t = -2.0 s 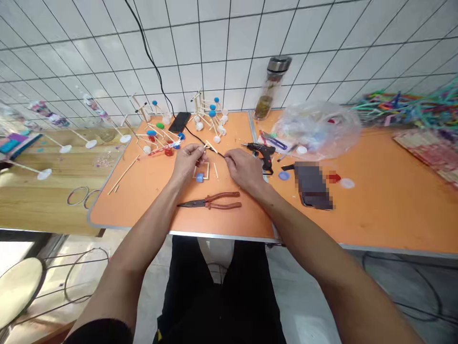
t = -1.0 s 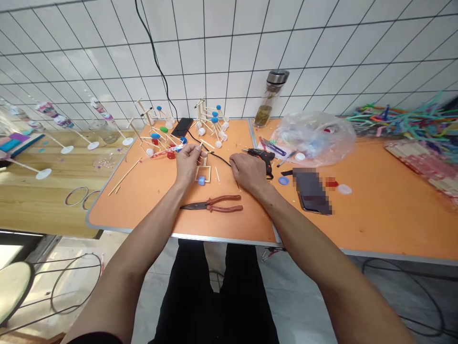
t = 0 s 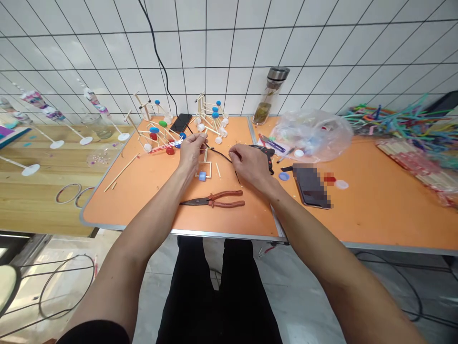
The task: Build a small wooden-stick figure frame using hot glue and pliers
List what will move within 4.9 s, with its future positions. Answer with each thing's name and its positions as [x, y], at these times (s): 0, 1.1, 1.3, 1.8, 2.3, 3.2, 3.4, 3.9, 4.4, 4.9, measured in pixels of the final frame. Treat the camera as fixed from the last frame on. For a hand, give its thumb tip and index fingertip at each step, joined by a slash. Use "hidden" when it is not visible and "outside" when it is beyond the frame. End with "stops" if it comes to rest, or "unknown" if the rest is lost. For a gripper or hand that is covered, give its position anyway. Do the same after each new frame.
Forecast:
short wooden crosspiece stick: [205, 136] [214, 146] [214, 147] [218, 147] [219, 147] [204, 130] [209, 136] [215, 142] stops
thin wooden stick: hidden [218, 152] [217, 152] hidden hidden [230, 135] [228, 137] [226, 140] stops
left hand: [208, 132]/[205, 138] [219, 137]/[213, 141] [219, 137]/[215, 140] [223, 139]/[218, 143] [225, 141]/[220, 143] [206, 130]/[204, 130] [211, 130]/[210, 133] [219, 132]/[217, 139] stops
right hand: [234, 153]/[229, 155] [222, 155]/[218, 157] [220, 154]/[218, 156] [218, 154]/[219, 152] [217, 154]/[222, 152] [235, 141]/[233, 143] [234, 142]/[233, 144] stops

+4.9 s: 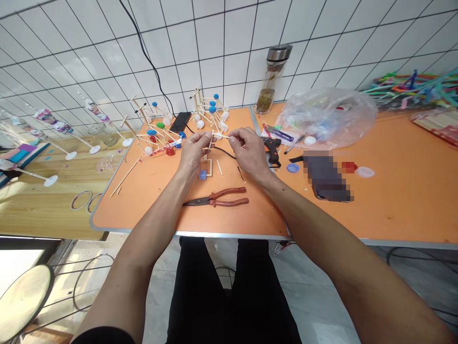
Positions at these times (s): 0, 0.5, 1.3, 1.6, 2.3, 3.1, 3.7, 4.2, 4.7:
short wooden crosspiece stick: [211, 140] [211, 140] [211, 140] [211, 140] [211, 142] [208, 140] [209, 139] [220, 139] [225, 136]
left hand: [216, 129]/[212, 136] [216, 130]/[213, 136] [215, 131]/[212, 139] [215, 128]/[213, 138] [218, 133]/[212, 141] [214, 128]/[208, 139] [212, 121]/[210, 136] [225, 135]/[220, 138] [220, 130]/[213, 136]
right hand: [231, 139]/[228, 142] [230, 139]/[227, 143] [227, 140]/[225, 143] [229, 139]/[227, 143] [225, 145]/[225, 147] [224, 136]/[227, 144] [223, 141]/[227, 144] [220, 144]/[222, 145] [222, 137]/[226, 139]

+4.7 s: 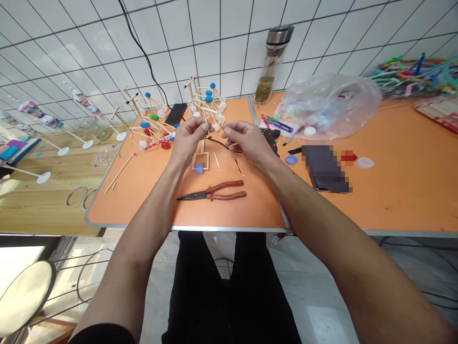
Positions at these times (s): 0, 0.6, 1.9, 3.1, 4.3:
wooden stick frame with blue cap: [202, 159] [202, 159] [199, 157] [196, 139] [200, 135]
left hand: [216, 120]/[209, 127] [216, 131]/[213, 135] [201, 145]/[198, 147] [199, 130]/[195, 127] [202, 129]/[200, 127]
right hand: [219, 128]/[223, 131] [224, 128]/[226, 132] [231, 131]/[231, 134] [225, 134]/[228, 136] [224, 131]/[227, 134]

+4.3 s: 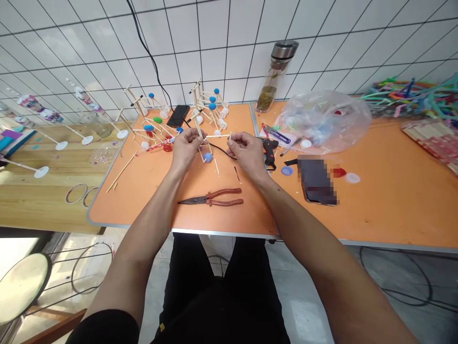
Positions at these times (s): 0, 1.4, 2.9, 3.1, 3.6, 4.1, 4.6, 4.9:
wooden stick frame with blue cap: [203, 143] [204, 144] [204, 143] [204, 143] [203, 143] [198, 144] [196, 158] [198, 161]
left hand: [204, 137]/[203, 134] [206, 137]/[204, 134] [207, 137]/[204, 134] [206, 138]/[204, 134] [207, 137]/[203, 132] [199, 136]/[196, 133] [200, 150]/[199, 145] [200, 155]/[201, 149]

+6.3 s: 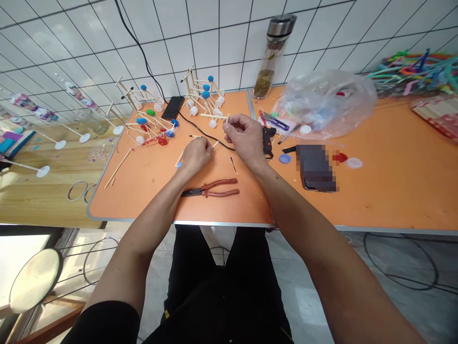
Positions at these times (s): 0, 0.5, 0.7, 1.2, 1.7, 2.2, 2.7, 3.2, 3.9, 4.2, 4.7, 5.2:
short wooden crosspiece stick: [227, 120] [225, 123] [224, 125] [222, 127] stops
short pale wooden stick: [215, 144] [204, 131] stops
left hand: [208, 148]/[209, 152] [211, 131]/[208, 132] [210, 130]/[208, 131] [211, 127]/[207, 131] [212, 128]/[207, 132] [212, 129]/[208, 132] [213, 129]/[207, 133] [212, 130]/[207, 134] [217, 129]/[207, 134] [215, 132]/[207, 135] stops
right hand: [220, 123]/[225, 128] [216, 124]/[224, 129] [215, 126]/[223, 131] [214, 127]/[221, 132] [212, 127]/[221, 132] [213, 128]/[222, 132] [217, 133]/[221, 133] [215, 132]/[221, 134] [213, 131]/[222, 137] stops

